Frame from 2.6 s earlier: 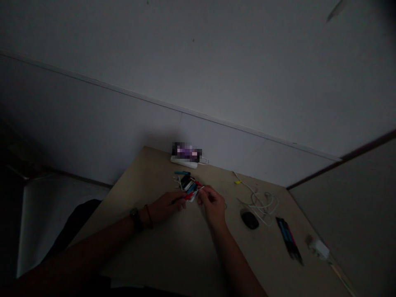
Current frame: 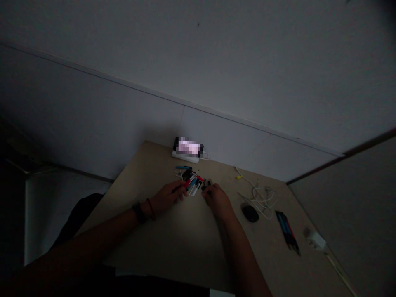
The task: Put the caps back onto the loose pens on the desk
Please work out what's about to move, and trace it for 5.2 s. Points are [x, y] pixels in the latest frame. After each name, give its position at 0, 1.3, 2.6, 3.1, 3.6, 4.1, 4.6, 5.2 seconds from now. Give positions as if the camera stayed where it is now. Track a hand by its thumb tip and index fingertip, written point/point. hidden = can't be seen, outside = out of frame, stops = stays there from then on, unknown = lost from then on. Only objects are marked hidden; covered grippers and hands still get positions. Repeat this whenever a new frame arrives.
red and black pen: [183, 185] [187, 192] [185, 187] [187, 190] stops
left hand: [186, 188]/[189, 191] [188, 195]/[191, 196] [186, 190]/[190, 192] [187, 199]/[192, 192] [185, 197]/[192, 191] [186, 198]/[191, 192] [187, 197]/[192, 191] [188, 195]/[189, 198]
right hand: [205, 194]/[203, 196] [213, 183]/[212, 179] [201, 185]/[202, 185] [175, 200]/[175, 197] [180, 198]/[178, 196] [186, 195]/[184, 195] [185, 195]/[182, 192] [219, 181]/[221, 177]

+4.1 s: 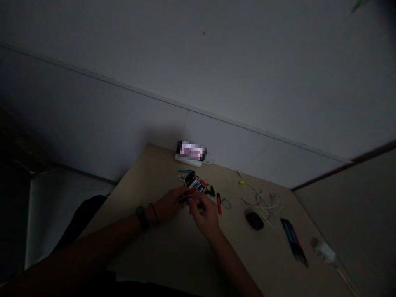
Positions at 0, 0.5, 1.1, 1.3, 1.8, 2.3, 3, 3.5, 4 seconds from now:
black pen cap: hidden hidden [219, 184] [219, 184] [217, 186] [205, 188] [203, 188] [203, 189] [202, 193]
right hand: [189, 200]/[187, 200] [188, 200]/[186, 197] [223, 186]/[225, 182] [225, 186]/[226, 182] [222, 187]/[224, 182] [207, 190]/[209, 183] [203, 191]/[204, 186] [203, 191]/[205, 188] [206, 192]/[202, 188]

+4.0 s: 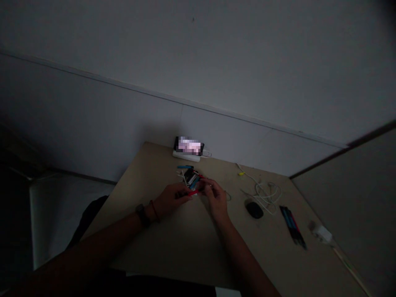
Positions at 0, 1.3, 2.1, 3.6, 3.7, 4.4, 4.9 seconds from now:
left hand: [192, 198]/[192, 197] [192, 195]/[192, 195] [192, 196]/[191, 198] [192, 199]/[187, 201] stops
right hand: [205, 186]/[201, 182] [202, 188]/[197, 180] [200, 187]/[199, 184] [199, 190]/[198, 185] [200, 190]/[197, 183] [199, 189]/[195, 187] [197, 189]/[197, 193]

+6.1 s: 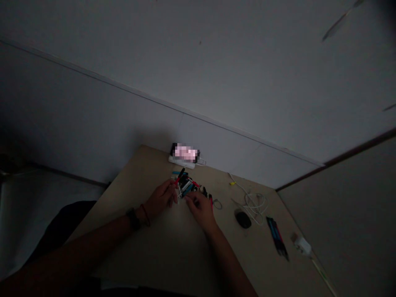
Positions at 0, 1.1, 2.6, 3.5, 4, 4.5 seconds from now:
red and black pen: [176, 181] [175, 185] [180, 191] stops
left hand: [176, 185]/[178, 190] [179, 188]/[179, 190] [182, 196]/[182, 194] stops
right hand: [187, 198]/[185, 200] [199, 194]/[195, 192] [199, 190]/[199, 188] [201, 190]/[202, 188] [198, 191]/[198, 189] [198, 191]/[197, 189]

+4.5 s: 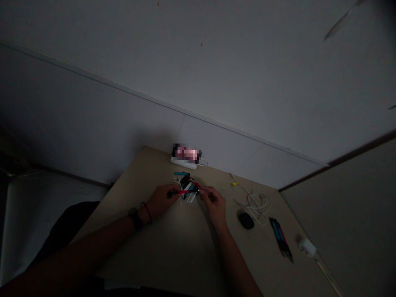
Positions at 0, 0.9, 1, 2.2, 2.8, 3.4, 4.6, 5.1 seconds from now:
right hand: [201, 191]/[199, 189] [201, 190]/[200, 195] [201, 190]/[200, 195] [202, 191]/[199, 191] [201, 192]/[199, 202] [201, 192]/[199, 196] [200, 192]/[199, 206] [199, 192]/[199, 206]

